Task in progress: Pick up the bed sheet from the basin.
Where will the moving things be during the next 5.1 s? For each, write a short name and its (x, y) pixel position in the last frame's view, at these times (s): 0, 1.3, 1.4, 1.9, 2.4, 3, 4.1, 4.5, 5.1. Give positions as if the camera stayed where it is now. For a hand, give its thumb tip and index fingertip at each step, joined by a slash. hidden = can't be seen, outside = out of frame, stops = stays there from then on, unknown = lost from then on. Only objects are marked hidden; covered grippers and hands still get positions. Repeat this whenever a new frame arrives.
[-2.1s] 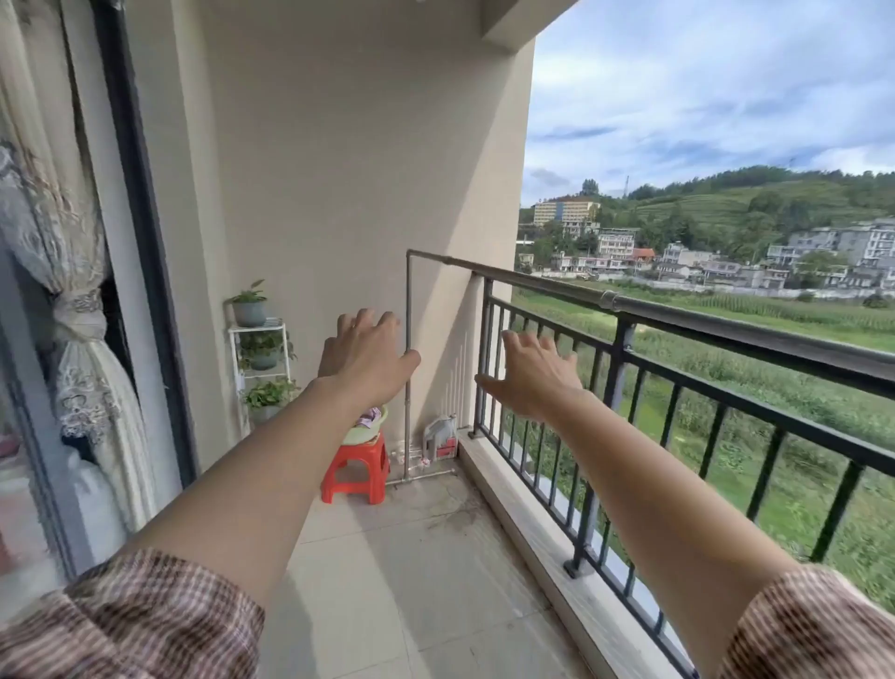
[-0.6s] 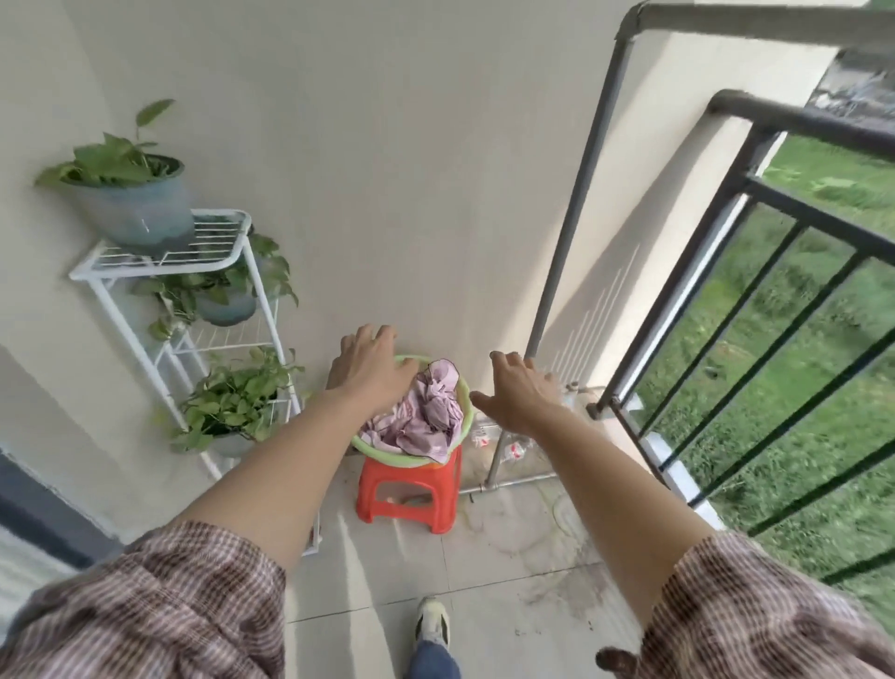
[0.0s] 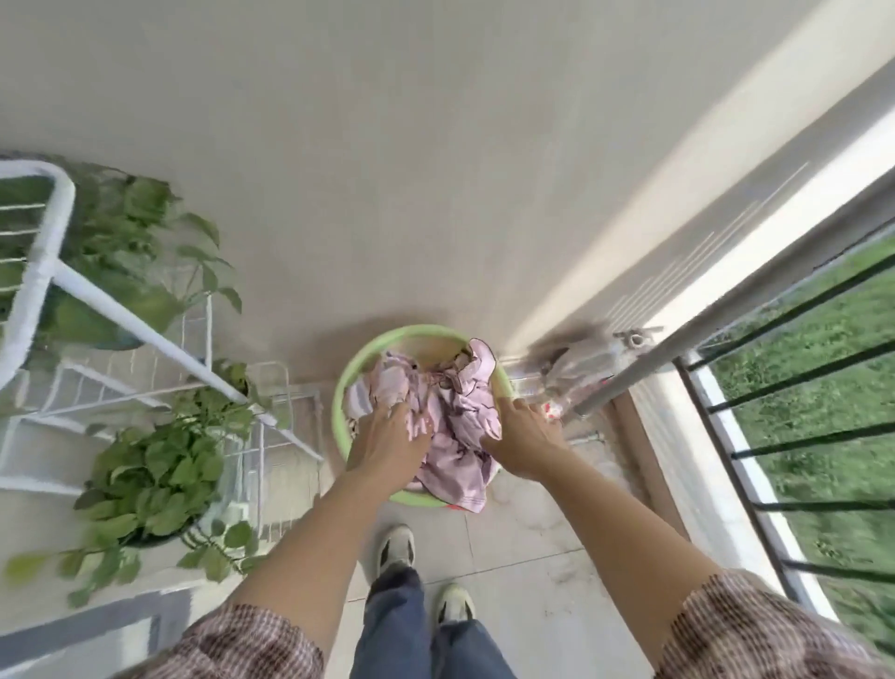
pink patterned bed sheet: (441, 420) (445, 423) (449, 415) (457, 375) (478, 367) (447, 379) (432, 300) (410, 366) (361, 351)
left hand: (422, 429)/(407, 410) (404, 400)/(415, 411) (401, 391)/(410, 411) (376, 334)/(387, 355) (472, 353)/(471, 284) (425, 245)/(419, 247) outside/(323, 33) (399, 273)/(402, 240) (285, 153)/(280, 160)
right hand: (480, 433)/(497, 400) (512, 387)/(516, 397) (517, 377)/(516, 386) (582, 168)/(570, 189) (584, 181)/(567, 218) (557, 244)/(528, 212) (596, 87)/(602, 155) (526, 271)/(483, 269) (503, 320)/(509, 327)

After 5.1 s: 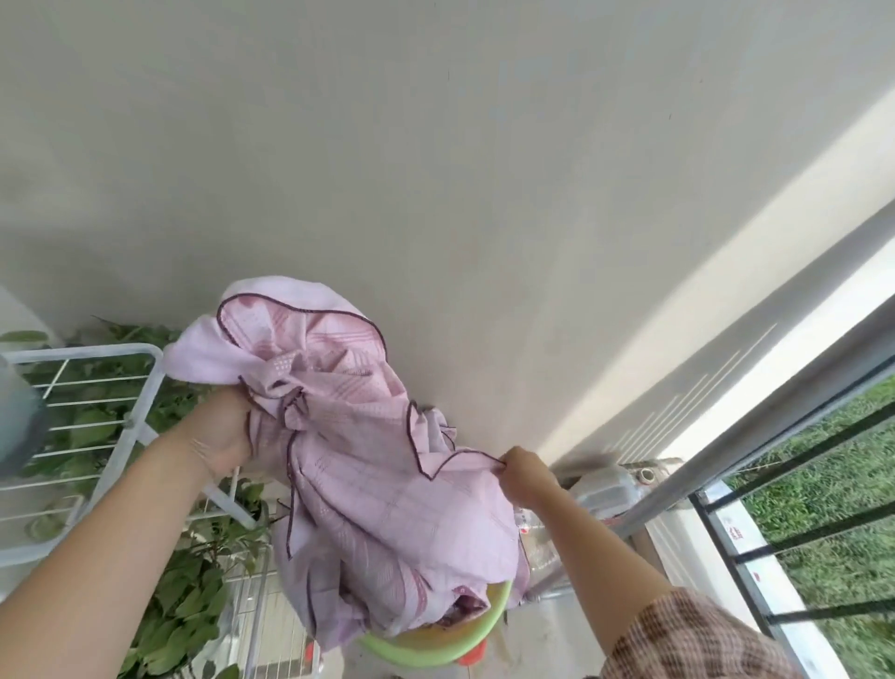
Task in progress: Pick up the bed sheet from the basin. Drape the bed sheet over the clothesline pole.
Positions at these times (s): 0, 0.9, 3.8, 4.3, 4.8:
pink patterned bed sheet: (371, 483) (411, 427) hidden hidden hidden
left hand: (322, 378)/(319, 379) (408, 328)/(416, 306) unknown
right hand: (498, 467)/(504, 473) (479, 460)/(473, 437) unknown

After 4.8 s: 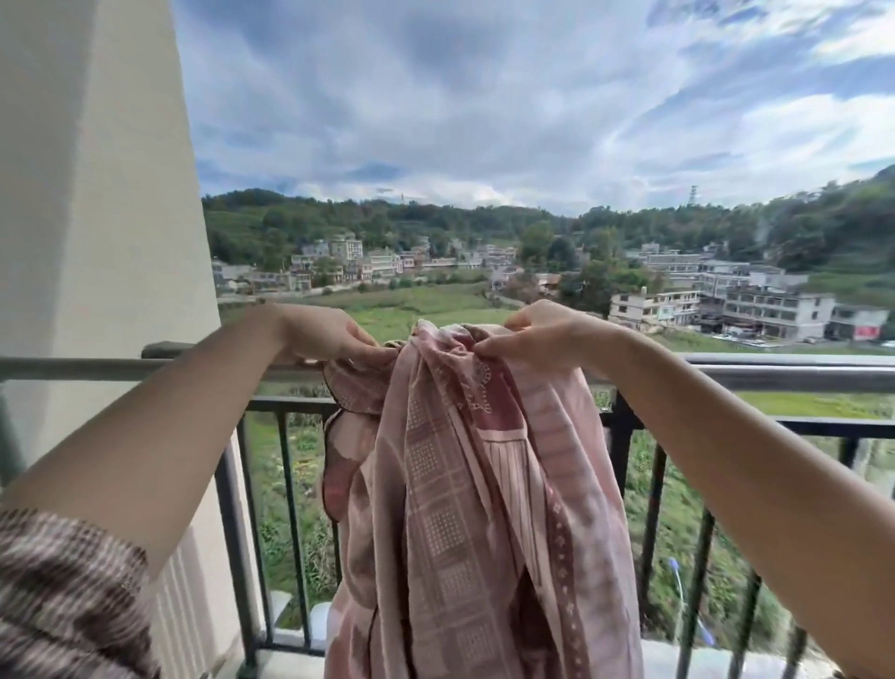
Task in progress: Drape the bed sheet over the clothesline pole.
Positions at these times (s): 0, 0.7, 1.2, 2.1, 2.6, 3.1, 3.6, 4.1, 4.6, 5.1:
pink patterned bed sheet: (475, 504) (480, 413) (477, 508) (414, 508) (396, 595) (434, 605) (505, 562) (534, 516) (422, 512) (416, 561)
left hand: (407, 354)/(398, 377) (360, 280)/(356, 287) (402, 353)/(398, 378) (133, 324)/(156, 341) (98, 435)/(131, 448) (311, 410)/(294, 384) (676, 399)/(622, 353) (473, 288)/(503, 317) (265, 367)/(235, 366) (457, 411)/(445, 412)
right hand: (472, 344)/(506, 363) (593, 221)/(580, 263) (569, 319)/(592, 352) (725, 320)/(700, 336) (695, 369)/(679, 390) (681, 368)/(699, 400) (693, 356)/(670, 365) (581, 324)/(581, 330) (468, 332)/(429, 322) (512, 362)/(481, 356)

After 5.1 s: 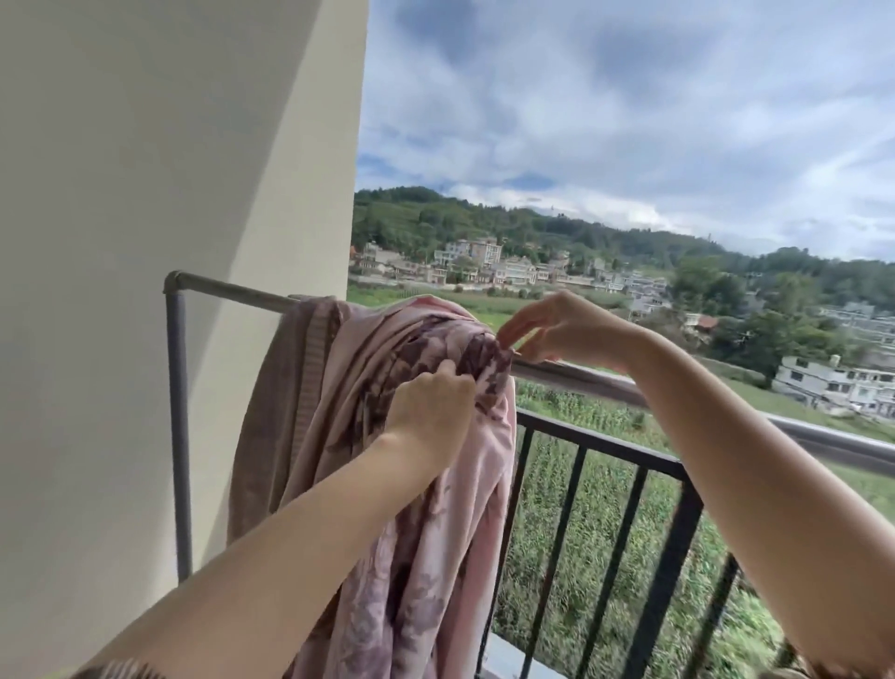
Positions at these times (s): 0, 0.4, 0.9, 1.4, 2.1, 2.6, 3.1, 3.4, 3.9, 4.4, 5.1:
pink patterned bed sheet: (392, 497) (393, 469) (421, 452) (403, 457) (533, 463) outside (731, 650) (689, 592) (674, 531) (796, 616) outside
left hand: (466, 386)/(459, 386) (421, 268)/(423, 285) (486, 361)/(459, 281) (427, 282)/(437, 290) (694, 204)/(672, 268) outside (652, 445)/(602, 430) (573, 333)/(569, 353) (526, 266)/(502, 277) (699, 332)/(656, 306) outside
right hand: (529, 356)/(497, 341) (469, 340)/(469, 333) (494, 292)/(485, 302) (485, 341)/(487, 352) (724, 247)/(706, 241) outside (872, 433)/(838, 411) (790, 394)/(774, 419) outside outside outside

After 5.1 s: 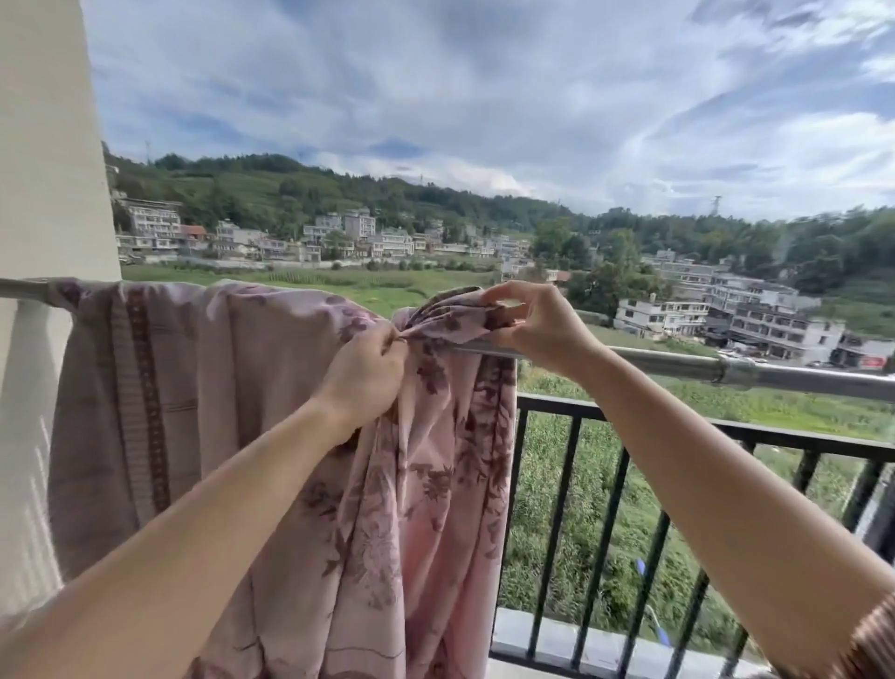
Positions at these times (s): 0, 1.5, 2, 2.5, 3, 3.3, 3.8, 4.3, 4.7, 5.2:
pink patterned bed sheet: (315, 483) (223, 441) (223, 465) (247, 414) (190, 403) (187, 426) (242, 435) (254, 445) (289, 425) (339, 464)
left hand: (401, 338)/(402, 360) (209, 253)/(200, 251) (245, 343)/(256, 339) (201, 209)/(215, 233) (218, 221)/(237, 241) (156, 242)/(193, 248) (196, 278)/(199, 296) (142, 286)/(132, 305) (88, 258)/(84, 270) (130, 287)/(135, 297)
right hand: (492, 337)/(478, 303) (327, 360)/(311, 372) (355, 371)/(352, 378) (396, 333)/(391, 344) (263, 301)/(280, 287) (308, 300)/(318, 316) (376, 292)/(374, 313) (307, 302)/(302, 309) (574, 297)/(565, 290) (632, 339)/(633, 293)

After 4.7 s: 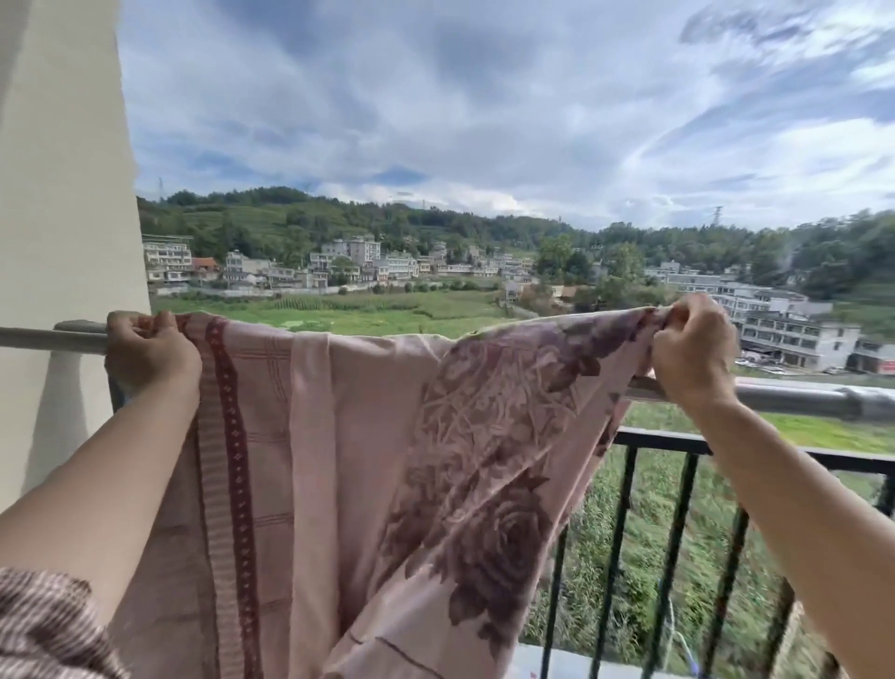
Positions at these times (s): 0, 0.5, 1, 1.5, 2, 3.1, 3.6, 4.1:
pink patterned bed sheet: (378, 483) (440, 528) (397, 525) (329, 513) (407, 501) (488, 490) (465, 519) (355, 515)
left hand: (161, 309)/(154, 321) (203, 337)/(206, 347) (206, 367)/(213, 386) (166, 343)/(170, 364) (406, 360)/(403, 357) (339, 249)/(349, 285) (214, 374)/(225, 386) (264, 417)/(257, 394)
right hand: (678, 329)/(666, 321) (758, 374)/(751, 323) (326, 398)/(361, 427) (637, 355)/(644, 368) (636, 340)/(664, 379) (689, 336)/(679, 342) (534, 306)/(501, 297) (281, 371)/(296, 392)

